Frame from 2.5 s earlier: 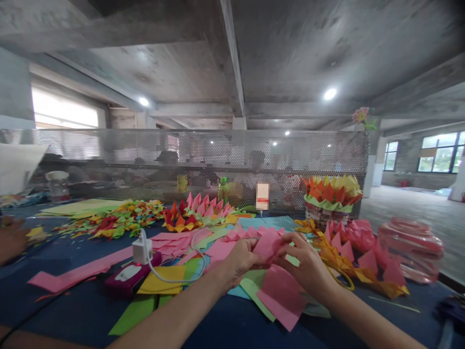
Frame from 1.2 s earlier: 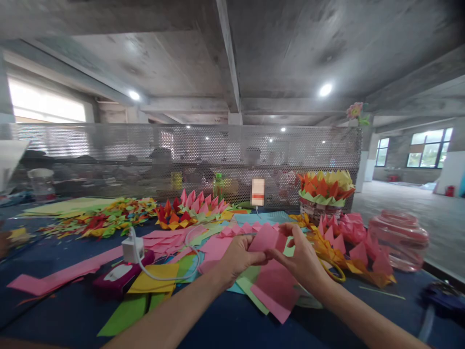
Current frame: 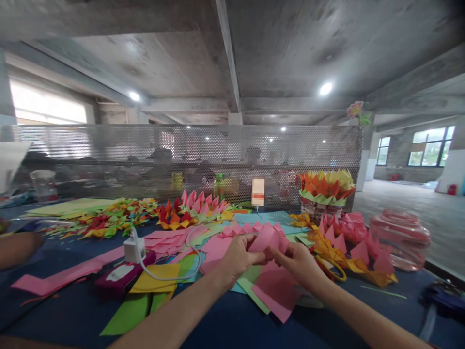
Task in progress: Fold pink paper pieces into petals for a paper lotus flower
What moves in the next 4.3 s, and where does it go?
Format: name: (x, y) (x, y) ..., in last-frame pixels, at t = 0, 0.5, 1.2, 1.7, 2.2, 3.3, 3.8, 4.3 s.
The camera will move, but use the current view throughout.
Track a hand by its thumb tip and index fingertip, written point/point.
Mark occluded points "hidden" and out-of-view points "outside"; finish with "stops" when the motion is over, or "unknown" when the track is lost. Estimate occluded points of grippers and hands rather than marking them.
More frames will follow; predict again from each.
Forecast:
folded pink paper petal: (267, 240) (269, 240) (267, 253) (268, 253) (265, 250) (269, 236) (257, 221) (258, 222)
pink paper sheet: (277, 290) (277, 290) (277, 290) (277, 290) (277, 290) (277, 290) (278, 290) (287, 276)
left hand: (275, 257)/(273, 246) (274, 260)/(273, 256) (273, 261)/(277, 259) (266, 262)/(268, 263) (261, 261)/(261, 265) (263, 246)/(259, 251) (254, 231)/(252, 240) (255, 232)/(253, 241)
right hand: (269, 249)/(277, 265) (271, 249)/(274, 262) (270, 256)/(265, 264) (270, 259)/(262, 260) unknown

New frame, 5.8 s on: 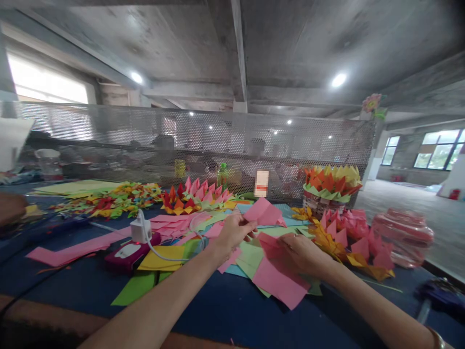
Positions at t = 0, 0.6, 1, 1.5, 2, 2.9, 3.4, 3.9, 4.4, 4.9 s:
folded pink paper petal: (262, 212) (259, 210) (256, 204) (258, 207) (259, 207) (259, 208) (259, 208) (258, 208) (259, 214) (262, 219)
pink paper sheet: (280, 280) (280, 280) (280, 280) (280, 280) (280, 280) (280, 280) (292, 300) (297, 303) (287, 262) (287, 262)
pink paper sheet: (274, 247) (283, 224) (267, 251) (267, 310) (267, 310) (267, 310) (267, 310) (267, 309) (268, 259) (266, 257)
small pink paper piece: hidden (273, 247) (270, 247) (267, 247) (275, 240) (262, 270) (268, 270) (268, 271) (281, 240) (278, 251)
left hand: (260, 222)/(257, 230) (258, 219)/(255, 226) (253, 215)/(251, 223) (255, 217)/(253, 226) (257, 217)/(254, 226) (257, 218)/(254, 227) (256, 218)/(253, 226) (254, 218)/(252, 226) (257, 223)/(253, 229) (263, 231)/(257, 229)
right hand: (281, 247)/(283, 254) (295, 227)/(295, 231) (282, 253)/(277, 256) (278, 258)/(271, 237) (286, 238)/(282, 244) (270, 256)/(264, 243) (272, 300)/(265, 245) (271, 298)/(272, 265) (279, 245)/(282, 226) (284, 243)/(279, 228)

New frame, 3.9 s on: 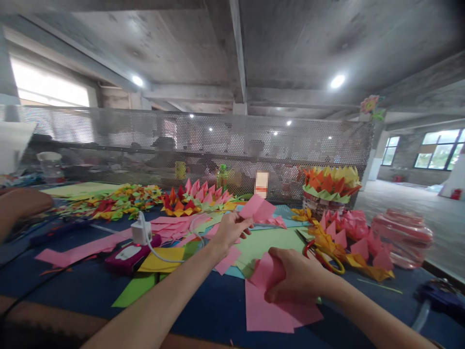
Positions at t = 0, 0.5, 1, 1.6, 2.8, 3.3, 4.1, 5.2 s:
folded pink paper petal: (257, 209) (259, 215) (261, 221) (264, 223) (262, 226) (264, 228) (269, 228) (271, 228)
pink paper sheet: (296, 303) (287, 263) (286, 263) (283, 266) stops
pink paper sheet: (267, 310) (268, 260) (265, 258) (266, 263) hidden hidden hidden hidden
small pink paper piece: (267, 272) (280, 241) (277, 252) hidden hidden hidden hidden hidden
left hand: (254, 219)/(252, 227) (256, 224)/(253, 230) (262, 233)/(256, 230) (265, 233)/(260, 235) (263, 228)/(262, 232) (267, 232)/(263, 234) (273, 243)/(271, 240) (272, 241)/(270, 241)
right hand: (271, 299)/(271, 266) (278, 246)/(282, 227) (284, 244)/(279, 229) (278, 238)/(278, 224) (284, 237)/(273, 229) (277, 241)/(269, 238) (273, 240)/(277, 244) (275, 237)/(280, 243)

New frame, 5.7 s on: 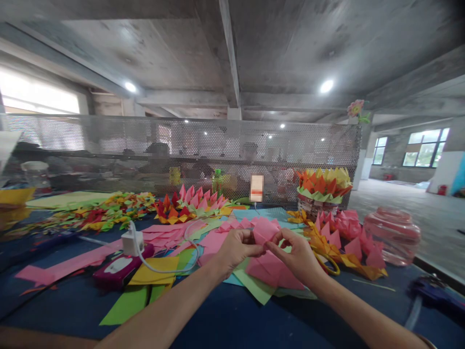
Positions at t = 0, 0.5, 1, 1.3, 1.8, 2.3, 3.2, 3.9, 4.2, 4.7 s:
left hand: (269, 250)/(266, 244) (267, 246)/(264, 245) (269, 245)/(266, 242) (267, 246)/(268, 246) (268, 246)/(264, 251) (263, 244)/(259, 252) (265, 240)/(264, 244) (260, 234)/(260, 236) (258, 231)/(255, 235) (263, 235)/(259, 239)
right hand: (269, 242)/(274, 247) (268, 243)/(275, 249) (268, 243)/(274, 223) (269, 243)/(276, 222) (269, 242)/(275, 223) (269, 243)/(273, 230) (264, 254)/(266, 233) (267, 250)/(269, 225) (279, 242)/(267, 230) (274, 246)/(264, 243)

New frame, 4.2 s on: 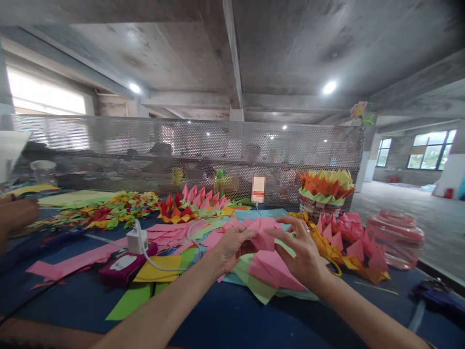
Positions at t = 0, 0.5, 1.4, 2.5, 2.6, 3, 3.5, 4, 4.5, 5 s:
left hand: (260, 232)/(257, 235) (264, 235)/(261, 240) (267, 238)/(264, 244) (273, 248)/(269, 248) (272, 249)/(270, 248) (271, 247)/(271, 250) (272, 247)/(270, 251) (271, 247)/(270, 254) (273, 246)/(266, 256) (270, 245)/(260, 251)
right hand: (281, 242)/(269, 230) (276, 247)/(266, 244) (270, 245)/(275, 245) (275, 240)/(280, 247) (274, 241)/(280, 248) (275, 241)/(281, 248) (275, 241)/(280, 247) (272, 242)/(279, 246) (275, 239)/(278, 227) (274, 241)/(280, 224)

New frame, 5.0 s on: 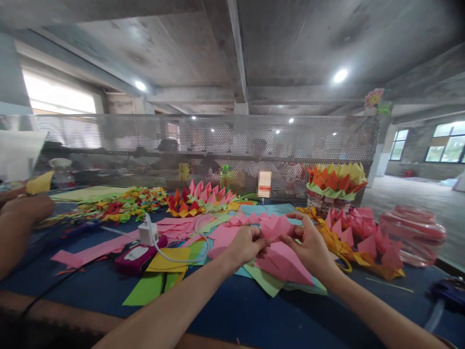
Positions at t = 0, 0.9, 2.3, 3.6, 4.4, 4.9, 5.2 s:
left hand: (276, 240)/(266, 245) (270, 232)/(267, 236) (271, 231)/(267, 232) (276, 242)/(272, 238) (279, 241)/(275, 240) (280, 243)/(277, 240) (282, 246)/(273, 243)
right hand: (281, 235)/(287, 218) (281, 235)/(286, 216) (276, 246)/(272, 239) (280, 236)/(284, 243) stops

